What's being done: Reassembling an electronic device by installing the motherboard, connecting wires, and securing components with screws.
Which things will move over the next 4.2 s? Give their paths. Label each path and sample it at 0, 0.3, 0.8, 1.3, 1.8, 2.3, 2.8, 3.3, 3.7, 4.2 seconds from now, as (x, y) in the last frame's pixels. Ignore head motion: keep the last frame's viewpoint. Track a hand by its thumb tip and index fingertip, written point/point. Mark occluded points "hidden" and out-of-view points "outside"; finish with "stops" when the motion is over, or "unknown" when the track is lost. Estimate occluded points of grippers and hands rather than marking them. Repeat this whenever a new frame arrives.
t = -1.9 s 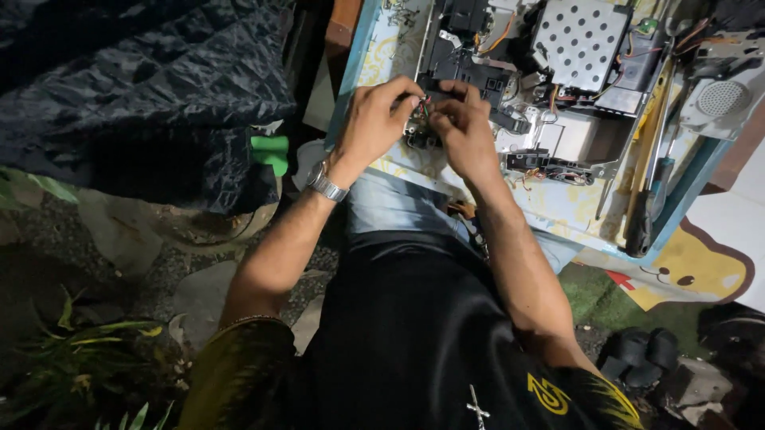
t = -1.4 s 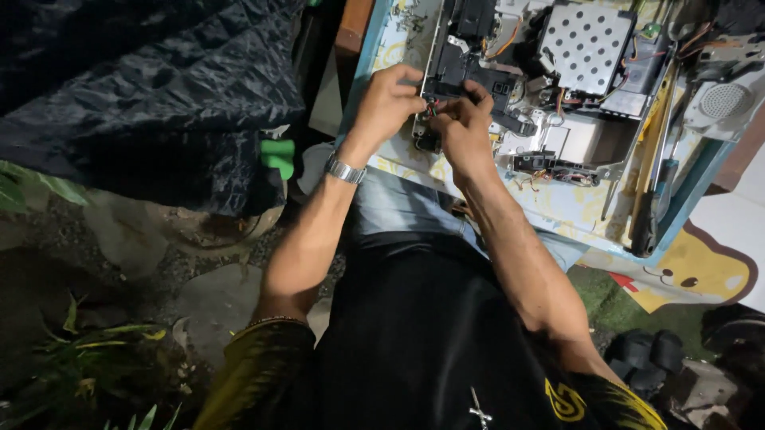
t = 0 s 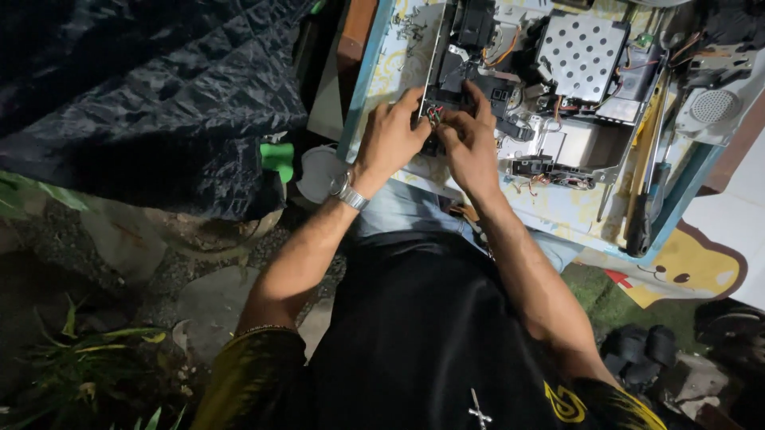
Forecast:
left hand: (424, 118)/(425, 87) (421, 108)/(423, 82) (424, 102)/(430, 82) (431, 113)/(437, 105) (434, 112)/(429, 111) (432, 109)/(430, 108) (427, 112)/(431, 105) (435, 113)/(429, 112) (434, 91)/(428, 85) (455, 52)/(439, 14)
right hand: (444, 127)/(437, 126) (457, 116)/(456, 102) (457, 129)/(440, 103) (451, 116)/(443, 112) (450, 117)/(443, 112) (450, 113)/(443, 111) (443, 117)/(444, 110) (441, 116)/(445, 111) (451, 115)/(452, 110) (478, 31)/outside

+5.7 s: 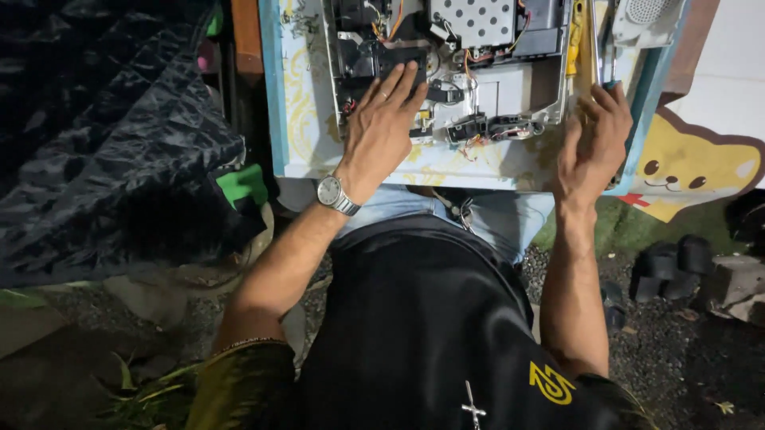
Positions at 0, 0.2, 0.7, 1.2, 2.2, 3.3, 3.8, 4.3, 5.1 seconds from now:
yellow-handled screwdriver: (574, 57) (574, 57) (574, 57) (574, 57) (574, 57) (575, 66) (682, 147) (581, 160) (565, 182)
left hand: (393, 121)/(424, 81) (398, 122)/(426, 84) (409, 121)/(423, 87) (325, 125)/(326, 100) (314, 82)/(305, 73) (332, 93)/(322, 82) (434, 142)/(433, 135) (431, 140)/(442, 138) (438, 138)/(445, 139)
right hand: (579, 115)/(581, 100) (567, 121)/(567, 104) (571, 129)/(570, 104) (564, 140)/(569, 108) (546, 136)/(571, 102) (576, 117)/(571, 116) (607, 148)/(616, 142) (529, 154)/(534, 150) (511, 163)/(519, 161)

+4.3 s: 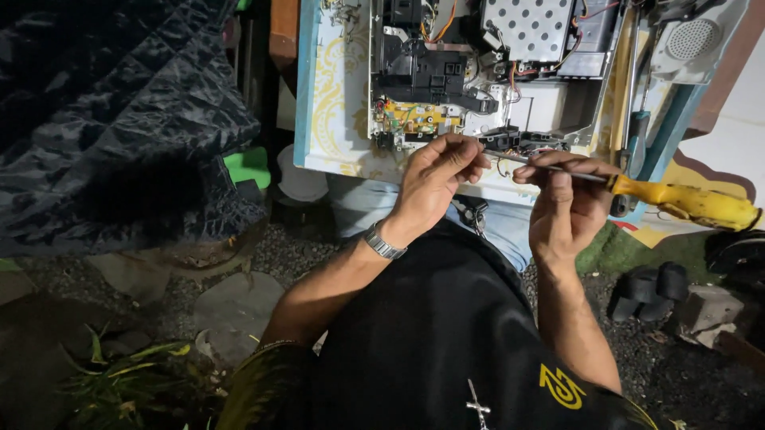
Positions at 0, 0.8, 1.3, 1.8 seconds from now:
yellow-handled screwdriver: (624, 185) (605, 206) (613, 131) (511, 12)
left hand: (470, 146)/(480, 145) (474, 145)/(480, 146) (453, 117)/(486, 119) (436, 158)/(462, 157)
right hand: (569, 173)/(574, 169) (550, 180)/(558, 179) (548, 122)/(548, 114) (478, 21)/(492, 19)

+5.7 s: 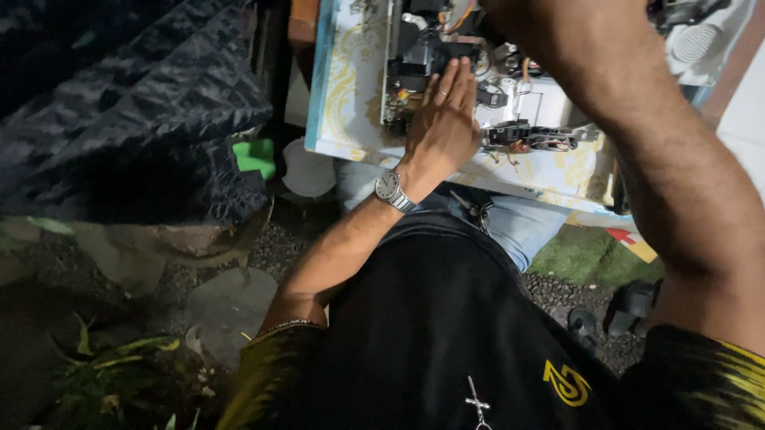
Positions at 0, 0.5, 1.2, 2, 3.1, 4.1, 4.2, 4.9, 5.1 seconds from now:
yellow-handled screwdriver: hidden hidden (606, 64) (590, 77) (591, 78) (587, 79) (586, 79) stops
left hand: (475, 120)/(472, 75) (325, 27)/(322, 29) (333, 25)/(333, 31) (359, 29)/(360, 18) (351, 46)/(365, 31) (349, 36)/(353, 46) (344, 36)/(349, 40) (340, 1)/(322, 7) (328, 17)/(340, 32)

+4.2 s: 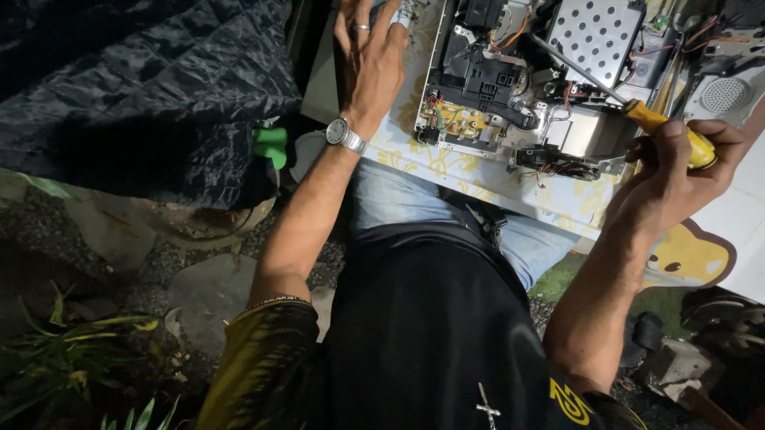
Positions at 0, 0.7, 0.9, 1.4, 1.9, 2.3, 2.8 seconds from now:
yellow-handled screwdriver: (638, 112) (631, 111) (633, 113) (641, 116) (646, 113) (587, 139) (586, 150)
left hand: (396, 36)/(401, 42) (396, 2)/(378, 5) (375, 16)/(384, 32) unknown
right hand: (670, 122)/(694, 131) (664, 123)/(686, 131) (669, 126)/(689, 136) (673, 126)/(693, 135) (678, 126)/(699, 138) (625, 142)/(650, 149) (620, 155)/(646, 154)

